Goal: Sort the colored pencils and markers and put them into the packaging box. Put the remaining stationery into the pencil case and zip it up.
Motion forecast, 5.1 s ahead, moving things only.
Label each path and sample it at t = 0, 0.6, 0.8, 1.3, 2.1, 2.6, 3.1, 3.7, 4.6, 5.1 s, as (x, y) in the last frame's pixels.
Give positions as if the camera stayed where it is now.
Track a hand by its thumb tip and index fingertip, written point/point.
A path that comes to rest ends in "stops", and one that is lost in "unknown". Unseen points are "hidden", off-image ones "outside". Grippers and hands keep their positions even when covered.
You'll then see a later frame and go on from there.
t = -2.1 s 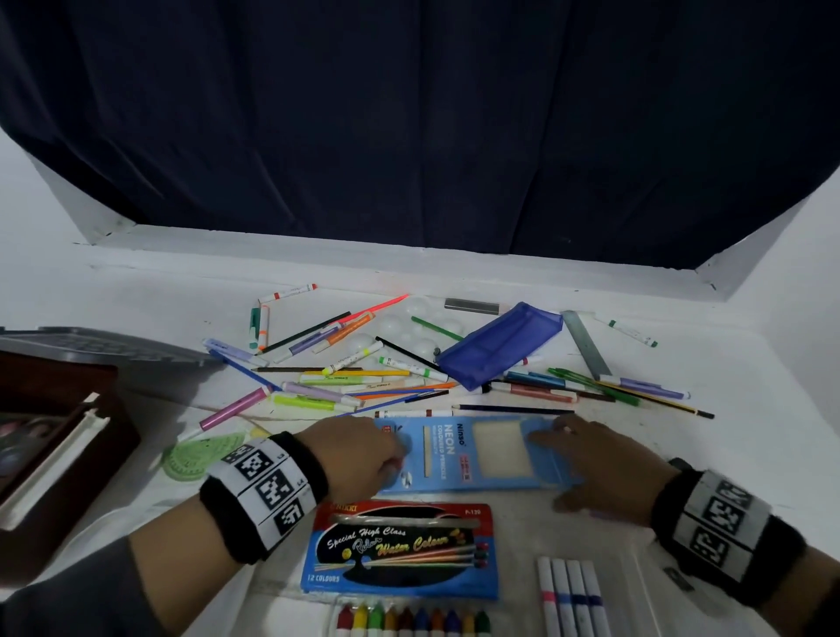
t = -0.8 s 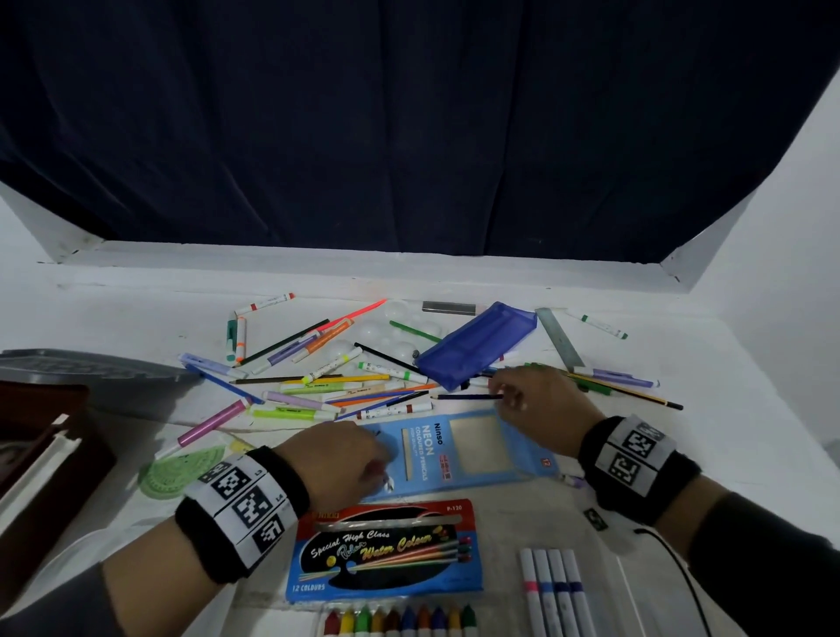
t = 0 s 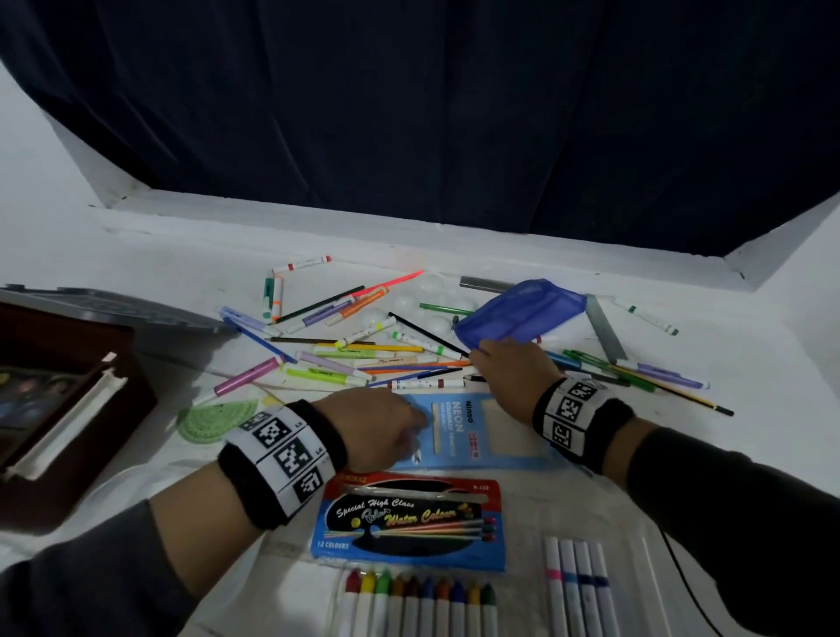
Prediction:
blue mesh pencil case: (521, 314) (521, 314) (521, 314) (521, 314) (521, 314) (521, 314) (527, 321) (532, 337) (540, 396) (515, 467)
white-wrapped crayon: hidden hidden (507, 411) (544, 570) (534, 569) (529, 568) hidden hidden hidden hidden
left hand: (420, 437)/(415, 439) (442, 432)/(452, 424) (447, 462)/(462, 441) (428, 587)/(450, 522) (428, 601)/(445, 523) (446, 535)/(455, 492) (494, 346)/(488, 325) (485, 370)/(484, 317) (516, 406)/(520, 383) (425, 463)/(493, 429)
right hand: (508, 385)/(492, 376) (509, 364)/(503, 361) (518, 413)/(514, 410) (521, 597)/(506, 581) (499, 628)/(511, 601) (492, 604)/(499, 581) (574, 409)/(581, 411) (593, 352)/(595, 370) (613, 405)/(608, 385) (612, 459)/(593, 461)

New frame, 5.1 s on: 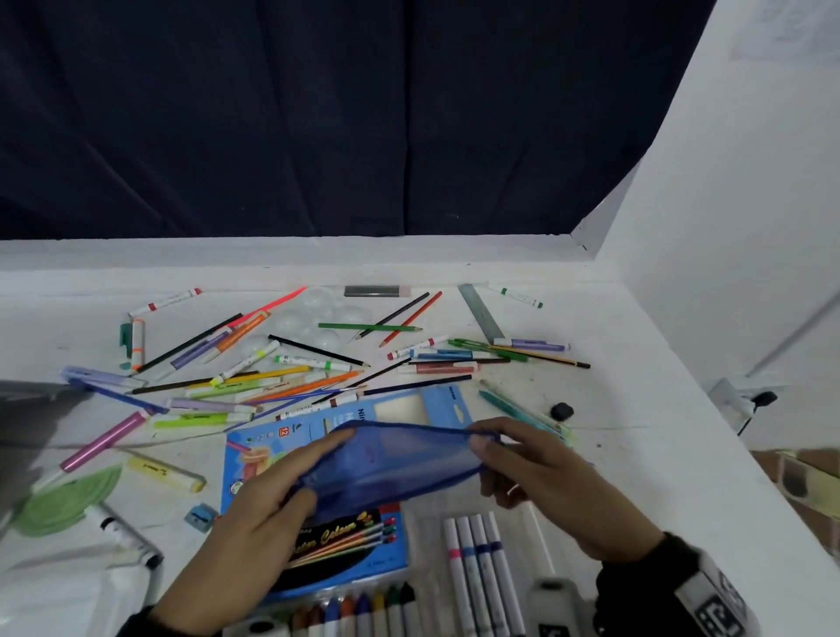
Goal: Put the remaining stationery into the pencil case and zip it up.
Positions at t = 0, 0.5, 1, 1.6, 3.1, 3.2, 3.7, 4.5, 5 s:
blue mesh pencil case: (391, 466) (381, 433) (391, 415) (414, 410) (446, 378) (442, 371) (462, 357) (455, 364) (431, 373)
small black eraser: (562, 411) (562, 412) (520, 378) (393, 425) (436, 389) (434, 387) (441, 378) (441, 391) (415, 402)
pale green pen: (532, 410) (532, 410) (532, 410) (532, 410) (437, 397) (444, 371) (447, 366) (440, 379) (425, 386)
yellow and black pencil: (538, 355) (538, 355) (538, 355) (538, 355) (538, 355) (538, 355) (545, 364) (469, 370) (427, 393)
left hand: (307, 486)/(359, 436) (332, 472)/(345, 424) (354, 460)/(362, 400) (358, 435)/(378, 392) (407, 397)/(428, 356) (405, 392)/(426, 352) (407, 377)/(427, 341) (402, 389)/(427, 354) (379, 400)/(403, 367)
right hand: (471, 437)/(460, 442) (570, 408)/(553, 400) (517, 389)/(515, 377) (539, 368)/(533, 370) (452, 389)/(433, 373) (480, 345)/(467, 340) (584, 363)/(576, 366) (541, 351)/(528, 353) (498, 335)/(491, 336)

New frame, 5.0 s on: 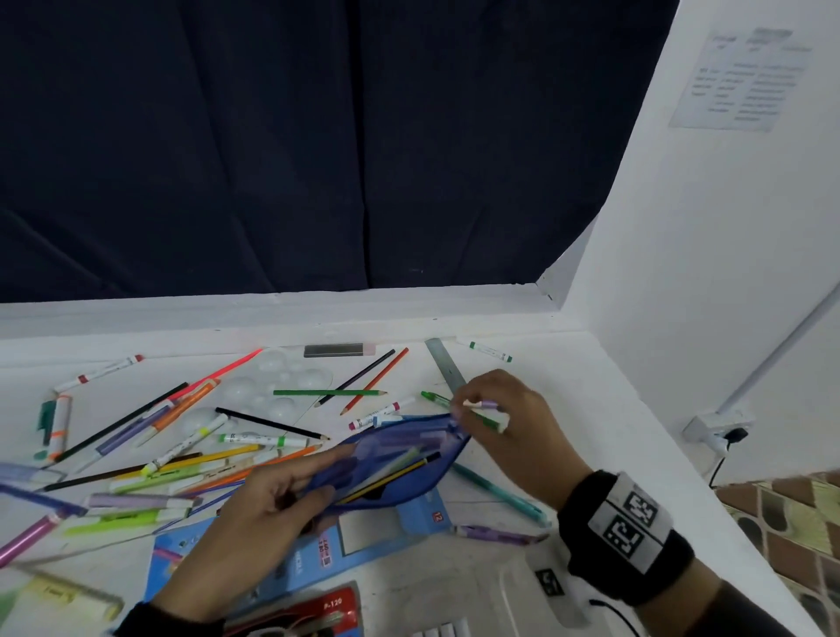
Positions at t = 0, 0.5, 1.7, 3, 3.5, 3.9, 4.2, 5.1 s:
blue mesh pencil case: (387, 464) (348, 427) (341, 485) (348, 529) (331, 533) (314, 529) (294, 466) (267, 440)
pale green pen: (383, 473) (339, 434) hidden (338, 547) (325, 550) (318, 536) (299, 507) (253, 435)
yellow and black pencil: (387, 478) (330, 423) (295, 532) (380, 574) (366, 578) hidden hidden hidden
gray metal ruler: (446, 366) (439, 357) (310, 458) hidden hidden hidden (316, 456) (259, 447)
purple mechanical pencil: (501, 536) (501, 536) hidden (465, 527) (454, 449) (295, 491) (280, 500) (249, 481)
left hand: (331, 493)/(358, 453) (296, 457)/(315, 419) (276, 526)/(303, 465) (257, 605)/(288, 540) (236, 611)/(268, 540) (259, 572)/(290, 509) (219, 525)/(250, 469) (196, 503)/(223, 450)
right hand: (462, 410)/(454, 411) (438, 380)/(448, 359) (379, 463)/(358, 459) (468, 531)/(480, 527) (444, 425)/(440, 434) (316, 496)/(276, 481) (319, 394)/(296, 387) (369, 354)/(365, 350)

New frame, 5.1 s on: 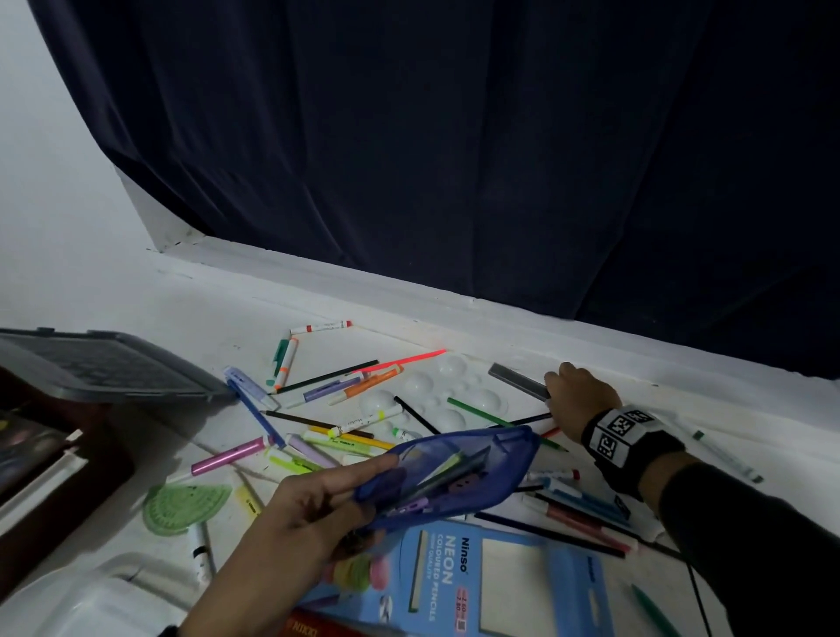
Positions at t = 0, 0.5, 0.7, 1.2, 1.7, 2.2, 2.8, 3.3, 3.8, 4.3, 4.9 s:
blue mesh pencil case: (449, 477) (455, 519) (448, 564) outside outside outside outside outside outside outside outside
pale green pen: (440, 469) (444, 515) (448, 551) (484, 601) outside outside outside outside outside hidden hidden
gray metal ruler: (440, 481) (448, 524) (445, 569) (485, 619) outside outside outside outside outside hidden hidden
purple mechanical pencil: (417, 504) (422, 551) (411, 602) hidden hidden hidden hidden hidden hidden hidden hidden
flat pencil lead case: (521, 382) (471, 378) (444, 515) outside outside outside outside outside outside outside outside
teal pen: (654, 611) (654, 611) (654, 611) (654, 611) (654, 611) (677, 622) (646, 499) (668, 501) (640, 581) outside outside
green pen: (664, 522) (664, 522) (664, 522) (664, 522) (664, 522) (664, 522) (645, 500) (666, 502) (648, 589) outside outside
left hand: (370, 509)/(408, 471) (372, 551)/(413, 509) (351, 599)/(401, 546) outside outside outside outside outside outside outside outside
right hand: (557, 397)/(552, 389) (520, 386)/(508, 392) (504, 489)/(481, 495) outside outside outside (665, 518)/(684, 527) (702, 534)/(700, 527) (644, 608)/(617, 597) outside outside

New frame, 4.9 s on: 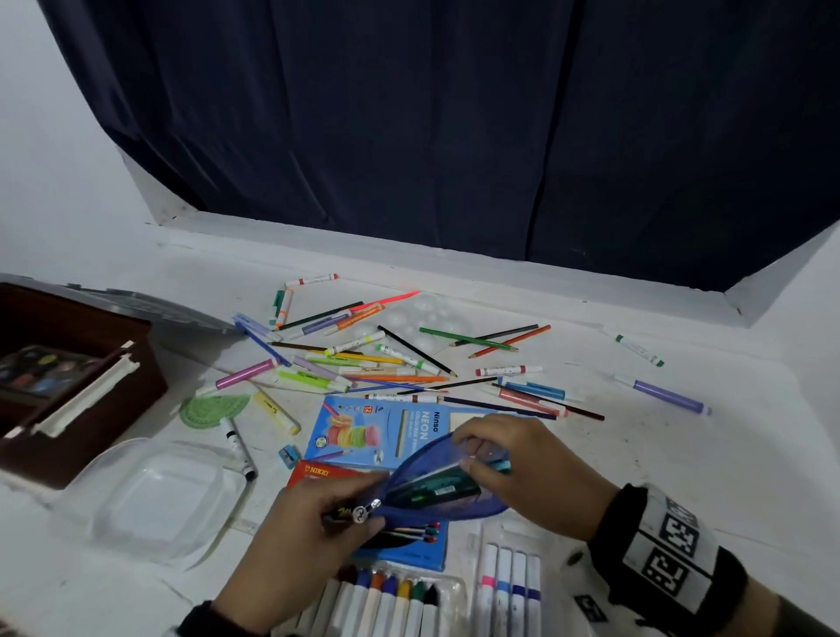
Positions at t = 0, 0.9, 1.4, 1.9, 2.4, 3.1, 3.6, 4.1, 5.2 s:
blue mesh pencil case: (436, 481) (204, 428) (118, 437) (155, 414) (304, 458) (322, 474) (218, 429) (13, 391) (31, 377)
flat pencil lead case: (353, 474) (204, 442) (121, 447) (161, 425) hidden hidden hidden (40, 398) (57, 382)
small blue sharpener: (290, 456) (290, 456) (282, 450) (265, 335) (334, 425) hidden hidden hidden hidden
green protractor: (213, 410) (213, 410) (213, 410) (213, 410) (213, 410) (213, 410) (213, 410) hidden (232, 408)
left hand: (382, 517)/(397, 474) (66, 453)/(73, 435) outside/(12, 436) (52, 428)/(76, 413) (245, 452)/(260, 448) (262, 471)/(279, 451) (139, 416)/(162, 418) outside outside
right hand: (462, 456)/(449, 442) (347, 407)/(341, 416) (276, 444)/(296, 445) (272, 345)/(250, 327) (337, 426)/(319, 419) (309, 421)/(311, 423) (297, 343)/(292, 345) (229, 397)/(221, 399) (242, 405)/(241, 391)

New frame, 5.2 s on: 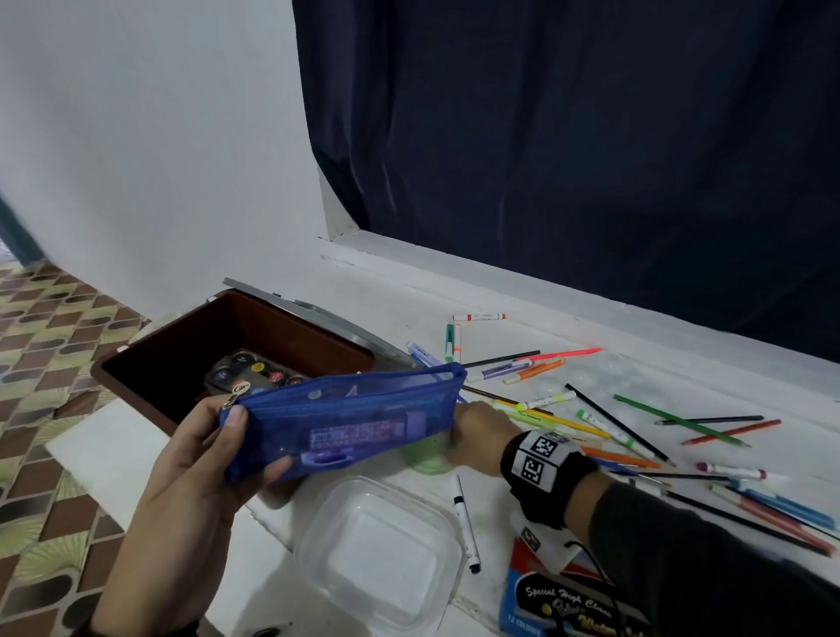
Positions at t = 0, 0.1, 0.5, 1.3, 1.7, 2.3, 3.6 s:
blue mesh pencil case: (344, 422) (345, 418) (447, 450) (627, 589) (634, 608) (671, 625) (659, 587)
flat pencil lead case: (365, 431) (366, 429) (461, 467) hidden hidden hidden (704, 616)
green protractor: (428, 453) (445, 441) (565, 354) (653, 599) hidden hidden (742, 599)
left hand: (240, 408)/(266, 413) (244, 408)/(268, 411) (362, 427)/(379, 423) (581, 604)/(577, 570) (561, 595)/(580, 572) (612, 630)/(631, 617) (572, 572)/(593, 567)
right hand: (444, 455)/(440, 437) (468, 434)/(459, 434) (593, 371)/(586, 368) (644, 574)/(652, 608) (602, 560)/(590, 570) (633, 602)/(627, 599) (752, 563)/(726, 563)

